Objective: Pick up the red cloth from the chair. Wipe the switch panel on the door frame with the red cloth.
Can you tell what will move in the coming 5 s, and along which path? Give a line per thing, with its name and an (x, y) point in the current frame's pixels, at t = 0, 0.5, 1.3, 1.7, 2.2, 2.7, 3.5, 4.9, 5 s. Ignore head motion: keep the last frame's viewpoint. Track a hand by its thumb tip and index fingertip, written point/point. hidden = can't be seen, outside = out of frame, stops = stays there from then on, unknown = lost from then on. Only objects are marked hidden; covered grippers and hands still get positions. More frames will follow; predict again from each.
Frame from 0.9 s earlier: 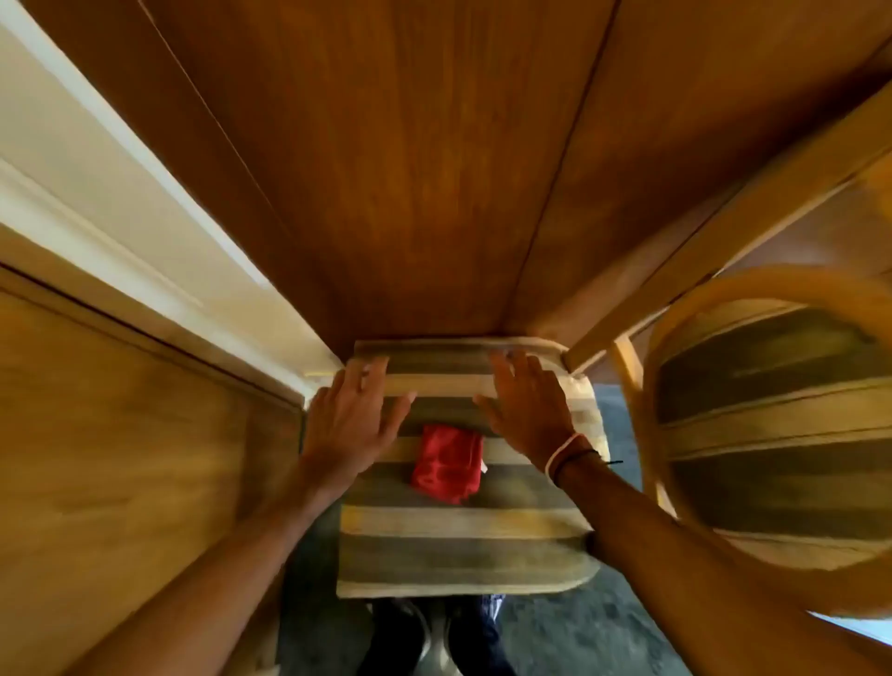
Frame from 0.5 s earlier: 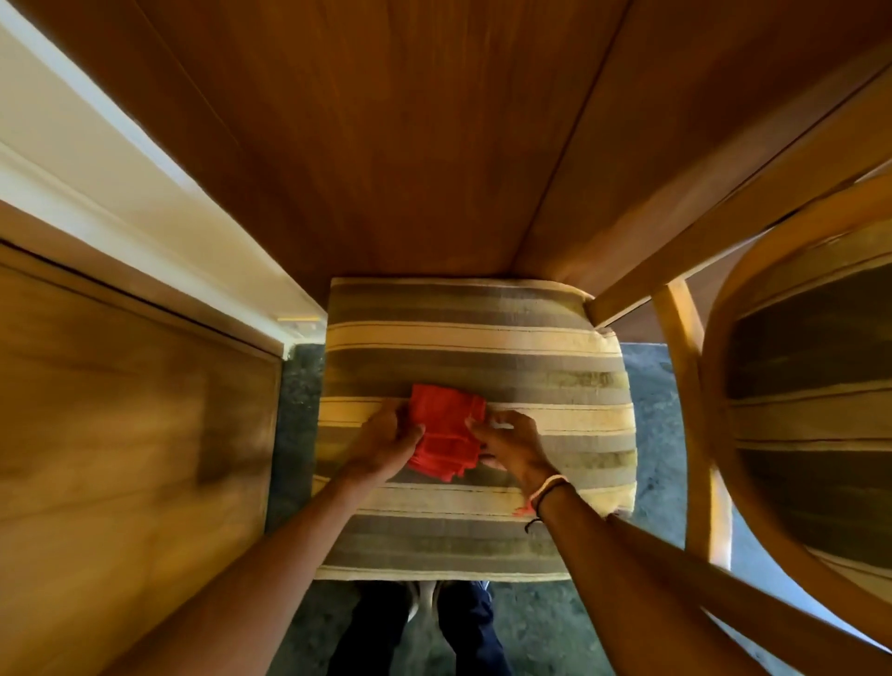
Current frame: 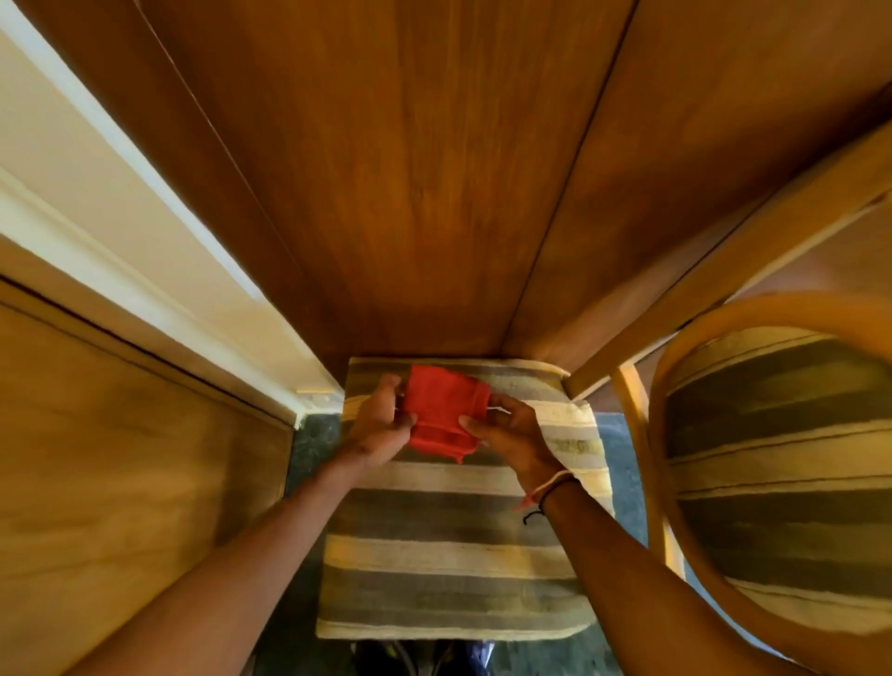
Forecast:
folded red cloth: (445, 411) outside hidden hidden hidden hidden hidden hidden hidden
left hand: (418, 410)/(413, 384) (310, 5)/outside unknown
right hand: (464, 425)/(475, 405) (447, 55)/outside unknown

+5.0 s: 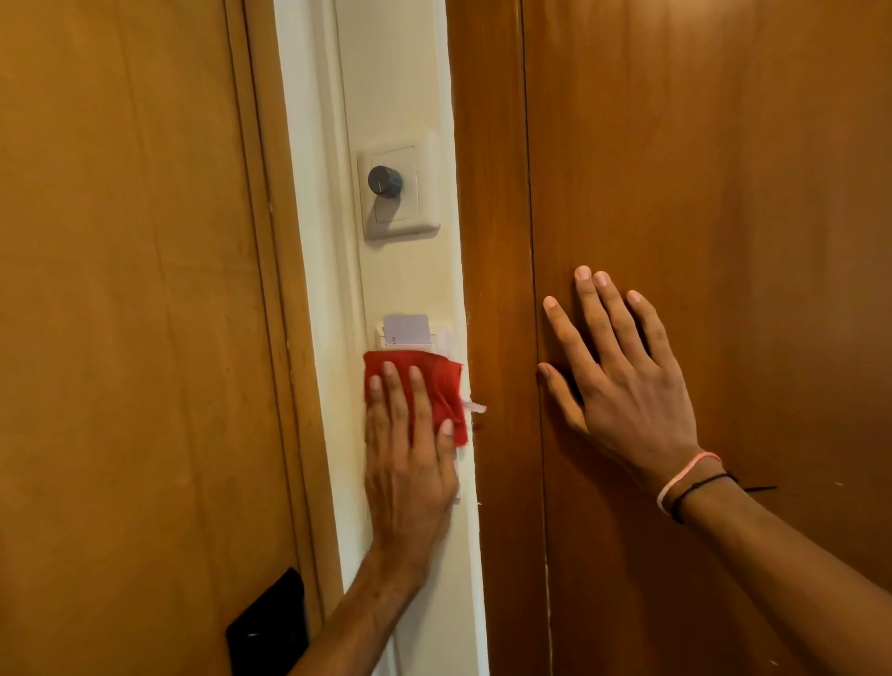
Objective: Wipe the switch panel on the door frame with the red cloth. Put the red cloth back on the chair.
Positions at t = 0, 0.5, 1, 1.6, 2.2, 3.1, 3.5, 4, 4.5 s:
folded red cloth: (417, 397) (418, 399) (424, 397) (433, 408) (463, 410) (847, 488) outside outside outside
left hand: (441, 423)/(404, 378) (439, 425)/(402, 376) (451, 420)/(412, 373) (430, 417)/(406, 370) (453, 392)/(418, 372) (790, 464)/(781, 440) (811, 662)/(807, 635) outside outside
right hand: (549, 360)/(564, 290) (548, 359)/(563, 289) (549, 360)/(564, 291) (549, 359)/(563, 291) (473, 426)/(490, 398) outside outside outside outside

